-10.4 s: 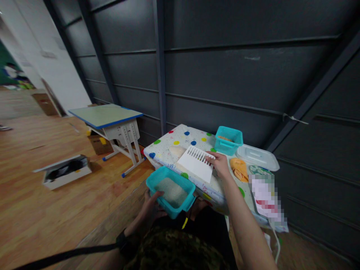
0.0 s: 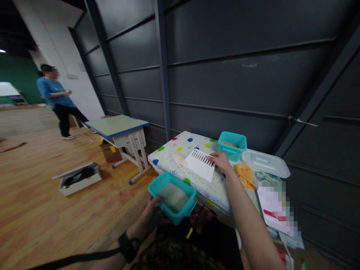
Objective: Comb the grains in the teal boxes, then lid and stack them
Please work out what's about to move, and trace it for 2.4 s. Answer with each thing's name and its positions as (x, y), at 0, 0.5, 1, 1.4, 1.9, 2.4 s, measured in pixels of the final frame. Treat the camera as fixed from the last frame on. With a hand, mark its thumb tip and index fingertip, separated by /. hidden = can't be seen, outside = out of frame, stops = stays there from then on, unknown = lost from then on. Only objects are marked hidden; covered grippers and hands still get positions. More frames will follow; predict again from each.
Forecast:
white slotted plastic comb: (200, 164) (198, 163) (190, 167) (187, 167) (185, 165) (181, 167)
teal box of white rice: (173, 198) (173, 195) (171, 194) (169, 192) stops
right hand: (208, 157)/(208, 157) (205, 157)/(205, 157) (197, 159)/(197, 158) (194, 159)/(194, 158) (193, 157)/(192, 156) (191, 157)/(190, 157)

